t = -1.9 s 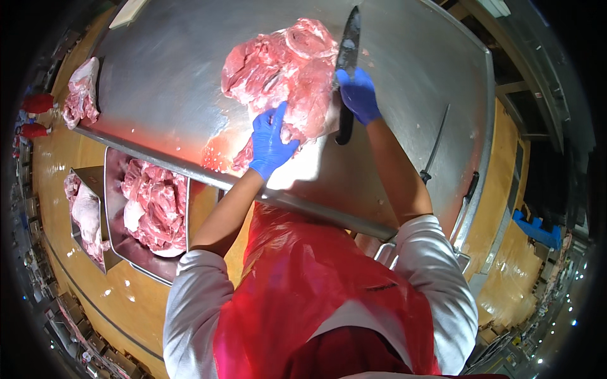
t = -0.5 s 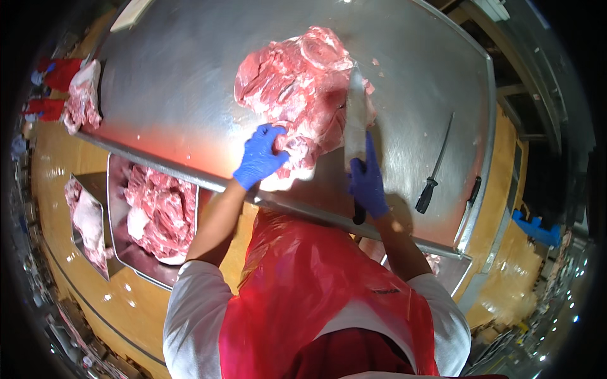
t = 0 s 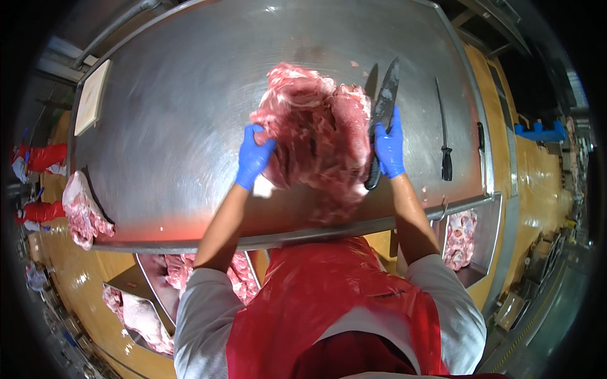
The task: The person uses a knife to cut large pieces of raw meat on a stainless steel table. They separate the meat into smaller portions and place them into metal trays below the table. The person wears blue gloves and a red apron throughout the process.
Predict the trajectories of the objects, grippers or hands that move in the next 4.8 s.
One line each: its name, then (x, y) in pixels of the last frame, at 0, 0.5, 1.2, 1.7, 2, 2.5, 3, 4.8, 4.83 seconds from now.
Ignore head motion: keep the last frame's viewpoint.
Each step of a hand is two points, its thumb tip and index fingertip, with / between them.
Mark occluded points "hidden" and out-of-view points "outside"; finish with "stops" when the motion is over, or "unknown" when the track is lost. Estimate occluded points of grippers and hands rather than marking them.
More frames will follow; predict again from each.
large black-handled butcher knife: (383, 116) (360, 123) (331, 135) (323, 127) (331, 174) (328, 163) (321, 155) (359, 134) (369, 123)
large raw pork cut: (311, 133) (304, 141) (317, 142) (311, 140) (316, 143) (284, 129) (274, 125) (258, 167) (262, 167)
thick raw pork portion: hidden hidden hidden hidden hidden (356, 141) (356, 141) (344, 130) (346, 137)
left hand: (273, 140)/(261, 129) (275, 159)/(268, 142) (303, 188)/(303, 157) (308, 170)/(309, 134) (307, 169)/(306, 134) (306, 175)/(309, 152) (309, 160)/(312, 147) (241, 196)/(229, 176) (248, 196)/(236, 175)
right hand: (378, 123)/(390, 104) (362, 135)/(372, 103) (335, 149)/(334, 115) (320, 136)/(318, 110) (335, 191)/(335, 159) (337, 197)/(337, 168) (329, 190)/(331, 161) (358, 156)/(360, 160) (369, 147)/(370, 150)

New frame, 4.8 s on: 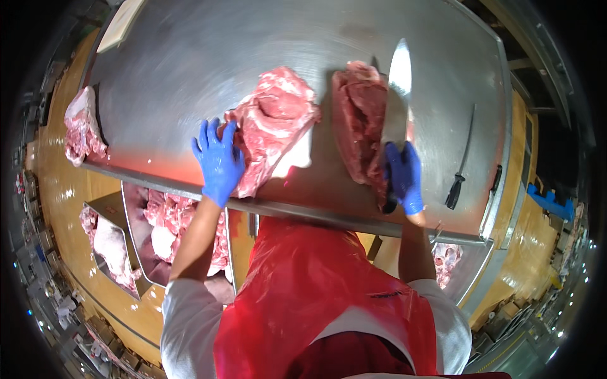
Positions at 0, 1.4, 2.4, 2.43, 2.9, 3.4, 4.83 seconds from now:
large black-handled butcher knife: (396, 123) (369, 131) (390, 110) (379, 98) (386, 136) (384, 144) (373, 150)
large raw pork cut: (269, 128) (259, 136) stops
thick raw pork portion: (367, 128) (375, 113) (359, 108) (360, 107) (385, 111) (368, 91) (368, 91)
ragged raw pork offcut: hidden hidden hidden hidden hidden (335, 137) (383, 152)
left hand: (244, 152)/(239, 127) (340, 132)/(336, 120) (343, 110)/(323, 100) (342, 109)/(323, 101) (332, 105)/(327, 103) (354, 149)/(358, 125) (380, 152)/(388, 146)
right hand: (387, 146)/(386, 150) (370, 145)/(373, 141) (394, 116)/(393, 94) (381, 104)/(380, 79) (402, 160)/(386, 125) (400, 169)/(392, 143) (363, 151)/(358, 127)

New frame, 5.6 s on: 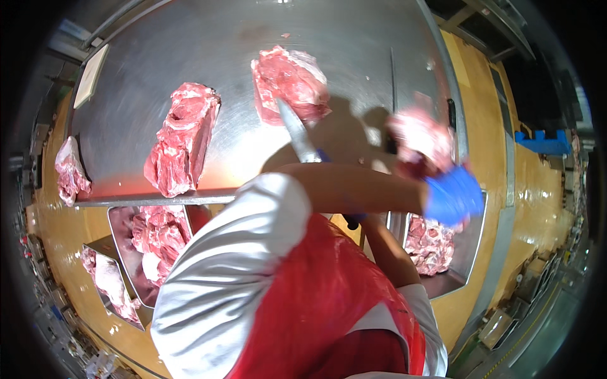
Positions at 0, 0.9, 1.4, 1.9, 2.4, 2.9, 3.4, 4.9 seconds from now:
large black-handled butcher knife: (309, 156) (352, 90) (306, 75) (311, 185) (286, 73) (283, 79) (277, 138) (284, 143)
thick raw pork portion: (289, 85) (304, 97) (294, 90) (292, 90) (287, 94) stops
small raw pork trimmings: hidden hidden hidden hidden hidden (258, 95) (240, 107) (241, 125)
left hand: (450, 205)/(457, 193) (263, 100)/(260, 89) (279, 84)/(266, 69) (267, 78)/(251, 69) (257, 99)/(253, 99) (270, 98)/(268, 103) (248, 117)/(245, 117) (268, 131)/(269, 127)
right hand: (328, 193)/(329, 172) (342, 90)/(361, 79) (304, 92)/(311, 74) (319, 184)/(313, 159) (298, 86)/(304, 61) (287, 88)/(290, 68) (284, 144)/(277, 120) (289, 160)/(289, 132)

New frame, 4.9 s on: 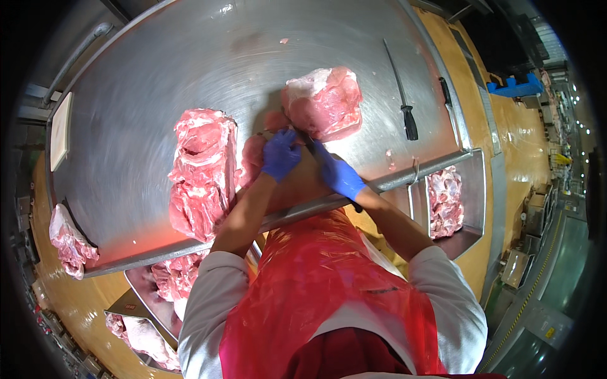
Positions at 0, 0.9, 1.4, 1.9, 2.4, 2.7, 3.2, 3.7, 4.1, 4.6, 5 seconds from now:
large black-handled butcher knife: (315, 150) (295, 148) (462, 172) (376, 134) (251, 143) (222, 171) (280, 106) (325, 80) (295, 71) (309, 87) (281, 127)
large raw pork cut: (204, 172) (204, 172) (204, 172) (204, 172) (204, 172) (204, 172) (246, 140) (274, 113) (293, 122) (290, 122) (295, 113)
thick raw pork portion: (322, 102) (322, 102) (322, 102) (317, 108) (247, 189) (187, 286) (179, 301) stops
small raw pork trimmings: (266, 140) (265, 159) (452, 165) hidden hidden hidden hidden hidden hidden hidden hidden
left hand: (296, 141)/(296, 137) (272, 168)/(266, 150) (442, 187)/(447, 163) (285, 94)/(291, 90) (218, 240)/(222, 228) (167, 303)/(157, 298) (282, 166)/(249, 144) (263, 104)/(239, 92) (279, 110)/(266, 91) (294, 170)/(270, 146) (285, 165)/(280, 153)
right hand: (324, 166)/(319, 138) (301, 164)/(298, 156) (455, 173)/(450, 173) (389, 139)/(383, 132) (255, 148)/(240, 148) (228, 182)/(225, 185) (283, 111)/(275, 107) (329, 92)/(323, 84) (295, 73)/(293, 68) (313, 103)/(314, 100) (296, 143)/(280, 118)

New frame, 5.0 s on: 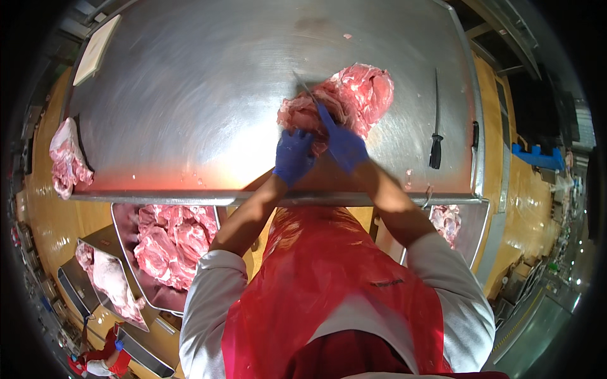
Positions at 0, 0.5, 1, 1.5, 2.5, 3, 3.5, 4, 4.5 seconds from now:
large black-handled butcher knife: (324, 114) (342, 154) (334, 141) (319, 125) (380, 136) (164, 189) (215, 136) (226, 109) (230, 111)
large raw pork cut: (340, 106) (357, 112) (360, 120) (360, 120) (345, 136) (163, 236) (186, 234) hidden hidden
fat-capped raw pork chunk: hidden (312, 115) (289, 124) (307, 105) hidden hidden hidden hidden hidden
left hand: (314, 150)/(313, 138) (312, 132)/(308, 121) (271, 134)/(281, 119) (298, 125)/(308, 105) (303, 115)/(313, 112) (145, 243)/(152, 236) (181, 226)/(181, 222) (96, 148)/(81, 157) (90, 157)/(82, 154)
right hand: (332, 134)/(326, 105) (345, 171)/(345, 144) (334, 169)/(342, 135) (310, 144)/(312, 120) (368, 124)/(351, 118) (173, 193)/(171, 194) (211, 127)/(215, 135) (226, 112)/(228, 118) (229, 120)/(233, 126)

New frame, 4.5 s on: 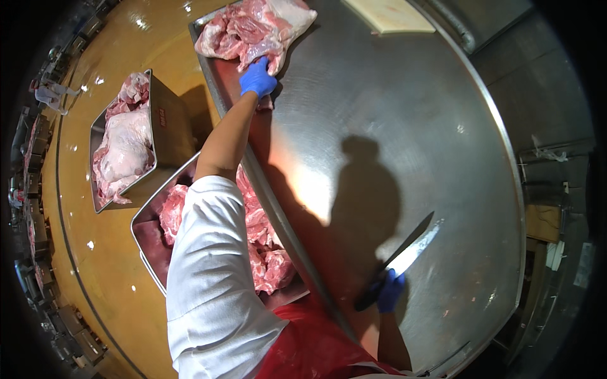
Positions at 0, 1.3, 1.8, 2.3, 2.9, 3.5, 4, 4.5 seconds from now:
large black-handled butcher knife: (398, 265) (429, 321) (443, 352) (464, 331) (457, 328) (447, 346) (424, 330) (466, 323)
large raw pork cut with skin: (254, 34) (415, 338) (425, 346) (415, 347) (422, 346) (422, 359) (417, 357) (429, 338)
left hand: (267, 77)/(263, 58) (443, 323)/(449, 293) (426, 373)/(443, 366) (385, 325)/(399, 306) (412, 351)/(427, 330) (387, 354)/(400, 347) (377, 349)/(382, 341) (395, 328)/(397, 314)
right hand: (392, 271)/(386, 273) (427, 323)/(423, 319) (446, 349)/(444, 343) (459, 336)/(459, 329) (452, 334)/(450, 328) (442, 350)/(438, 346) (421, 333)/(425, 329) (467, 327)/(466, 320)

